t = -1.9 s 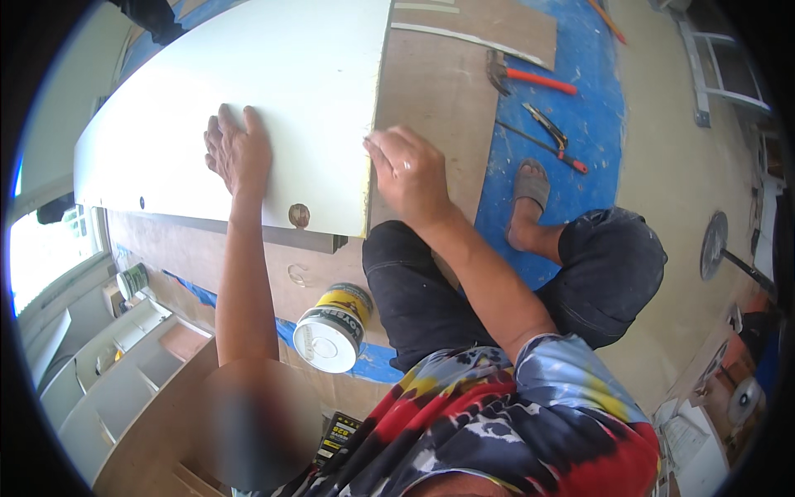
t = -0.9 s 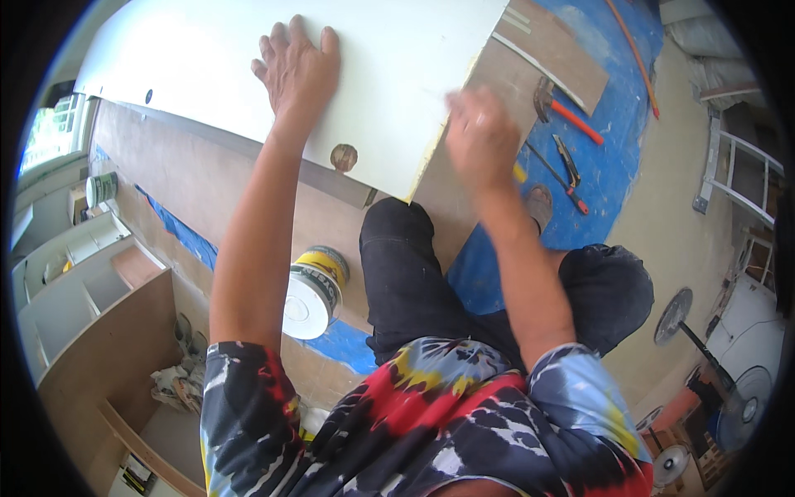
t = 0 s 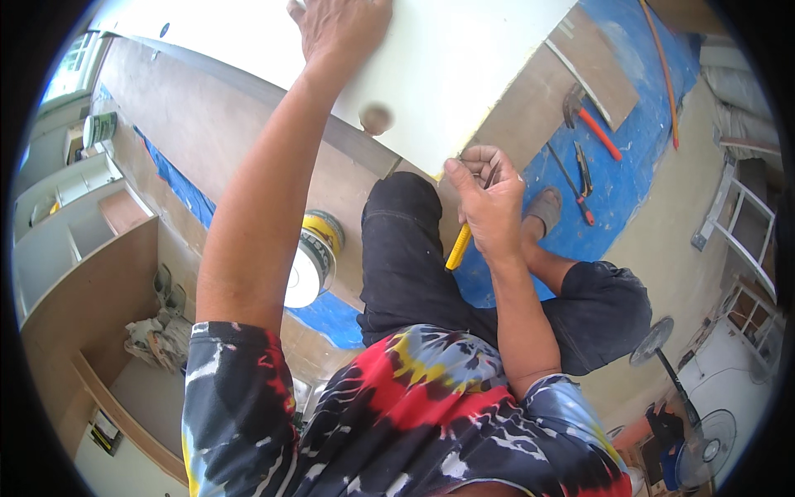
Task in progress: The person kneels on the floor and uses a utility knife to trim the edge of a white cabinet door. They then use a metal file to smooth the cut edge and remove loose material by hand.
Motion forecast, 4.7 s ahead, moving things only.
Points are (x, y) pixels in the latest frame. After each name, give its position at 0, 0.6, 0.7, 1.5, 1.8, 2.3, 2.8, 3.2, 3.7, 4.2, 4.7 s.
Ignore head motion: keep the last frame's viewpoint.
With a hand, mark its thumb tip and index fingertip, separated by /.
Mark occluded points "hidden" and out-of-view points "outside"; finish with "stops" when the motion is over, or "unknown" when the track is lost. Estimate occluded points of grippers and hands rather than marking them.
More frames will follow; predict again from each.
yellow utility knife: (466, 234) (477, 249) (472, 231) (460, 213) (461, 213) (461, 182) (465, 215) (468, 216) (463, 205) (462, 200) (463, 195)
right hand: (447, 159)/(460, 156) (454, 255)/(471, 225) (451, 244)/(473, 204) (447, 217)/(465, 186) (448, 216)/(464, 187) (451, 199)/(468, 169) (452, 218)/(468, 187) (455, 223)/(471, 190) (450, 209)/(464, 182) (449, 212)/(464, 182) (453, 201)/(469, 174)

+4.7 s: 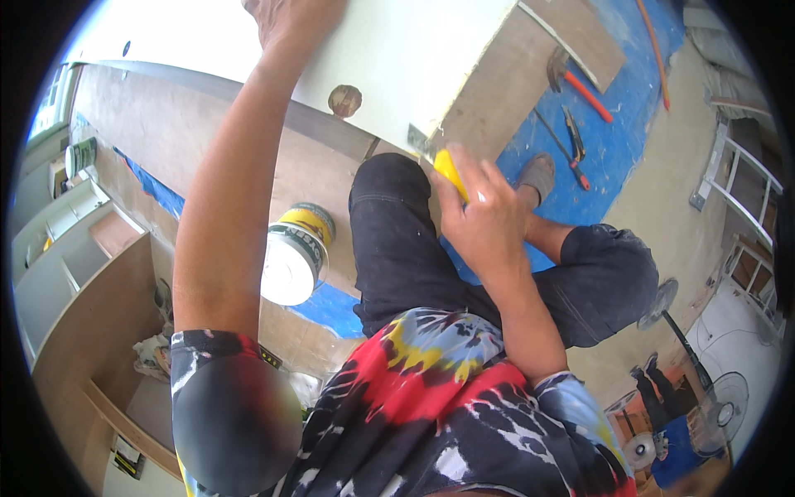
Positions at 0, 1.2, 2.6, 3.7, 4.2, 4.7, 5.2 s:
yellow utility knife: (448, 170) (459, 158) (468, 113) (483, 99) (489, 111) (488, 81) (497, 65)
right hand: (438, 177)/(453, 147) (446, 157)/(461, 129) (457, 132)/(472, 104) (473, 109)/(487, 87) (476, 100)/(489, 79) (477, 89)/(493, 67) (486, 80)/(499, 63)

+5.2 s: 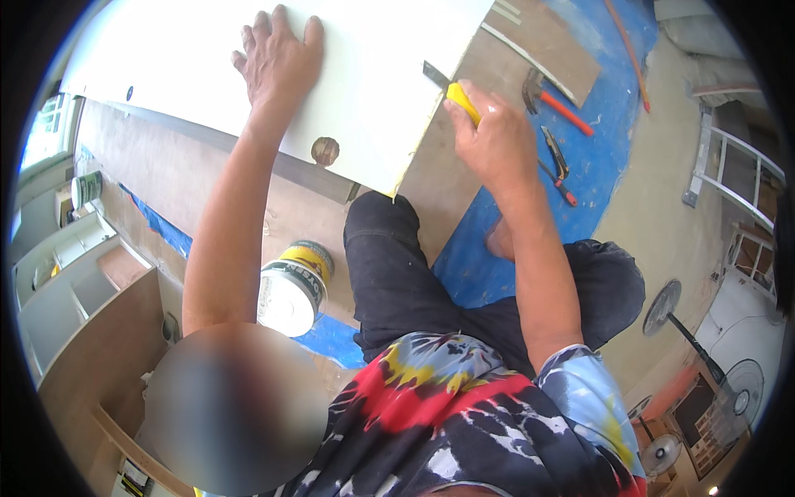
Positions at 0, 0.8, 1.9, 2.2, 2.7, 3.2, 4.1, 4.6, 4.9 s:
yellow utility knife: (462, 101) (473, 80) (480, 75) (484, 77) (489, 44) (506, 16) (516, 1) outside (533, 26)
right hand: (452, 117)/(464, 98) (462, 88)/(474, 71) (470, 69)/(481, 55) (473, 64)/(483, 51) (477, 54)/(488, 41) (491, 18)/(499, 12) outside outside outside/(517, 20)

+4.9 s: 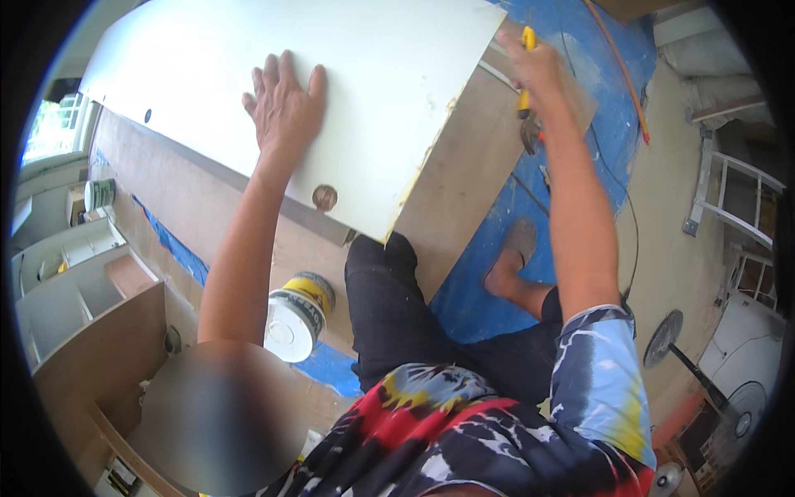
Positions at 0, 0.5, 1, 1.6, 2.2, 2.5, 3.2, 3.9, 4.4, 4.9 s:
yellow utility knife: (527, 68) (459, 207) (456, 222) stops
left hand: (316, 71)/(280, 54) (334, 94)/(297, 69) (334, 99)/(301, 74) unknown
right hand: (496, 32)/(511, 63) (440, 200)/(444, 202) (450, 183)/(446, 174) (441, 148)/(437, 141) (450, 61)/(465, 63) (450, 124)/(450, 110) (430, 151)/(434, 144) (443, 107)/(458, 107) (441, 114)/(451, 116) (456, 93)/(459, 101)

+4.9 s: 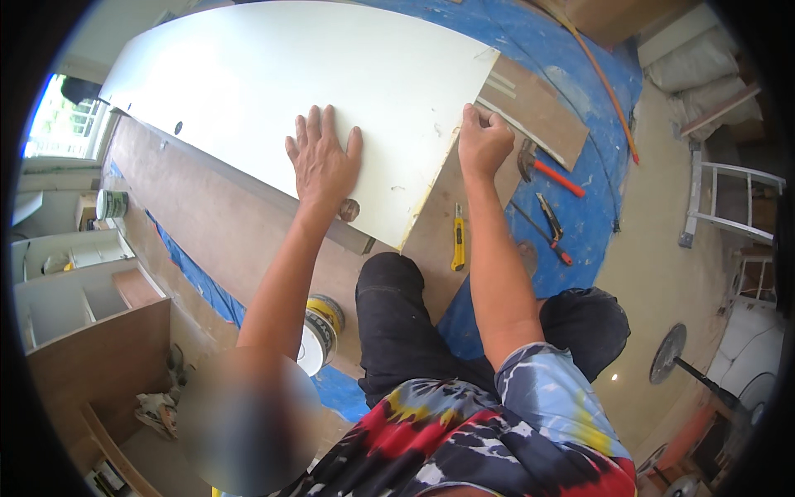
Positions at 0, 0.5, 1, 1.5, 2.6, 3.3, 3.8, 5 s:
metal file with red and black handle: (542, 232) (542, 232) (542, 232) (542, 232) (542, 232) (542, 232) (542, 232) (488, 213)
right hand: (460, 124)/(462, 132) (466, 108)/(469, 118) (443, 154)/(452, 163) (415, 225)/(419, 211) (406, 263)/(405, 257) (407, 235)/(409, 234) (559, 224)/(558, 224) (508, 248)/(500, 252)

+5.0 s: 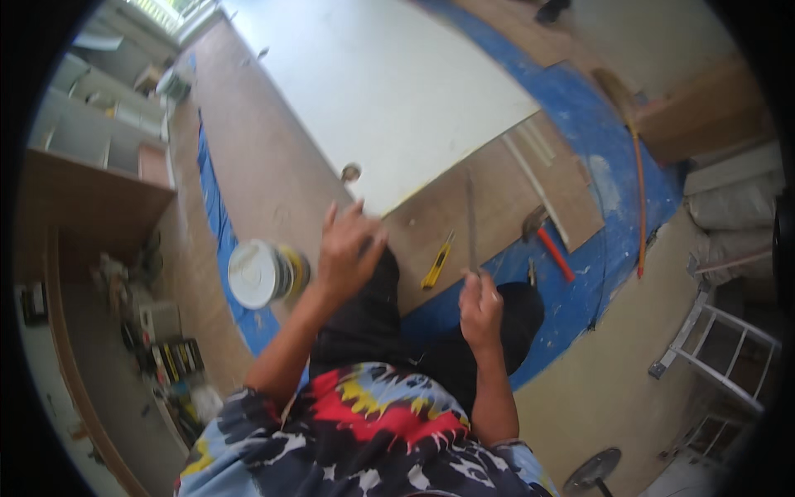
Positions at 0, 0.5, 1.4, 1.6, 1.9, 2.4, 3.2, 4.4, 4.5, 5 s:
metal file with red and black handle: (473, 246) (417, 261) (406, 241) (405, 188) (412, 251) (413, 233) (410, 239) (408, 244) (412, 209) (461, 167)
left hand: (379, 237)/(378, 227) (367, 112)/(337, 97) (365, 111)/(345, 99) (363, 111)/(346, 100) (360, 112)/(344, 102) (359, 110)/(344, 101) (359, 109)/(340, 95) (357, 108)/(344, 97) (356, 108)/(346, 96) (376, 137)/(374, 128)
right hand: (471, 275)/(464, 279) (424, 283)/(431, 281) (414, 255)/(427, 260) (422, 238)/(432, 243) (427, 286)/(437, 291) (422, 255)/(433, 259) (423, 262)/(437, 268) (425, 255)/(438, 264) (429, 243)/(442, 251) (463, 200)/(470, 210)

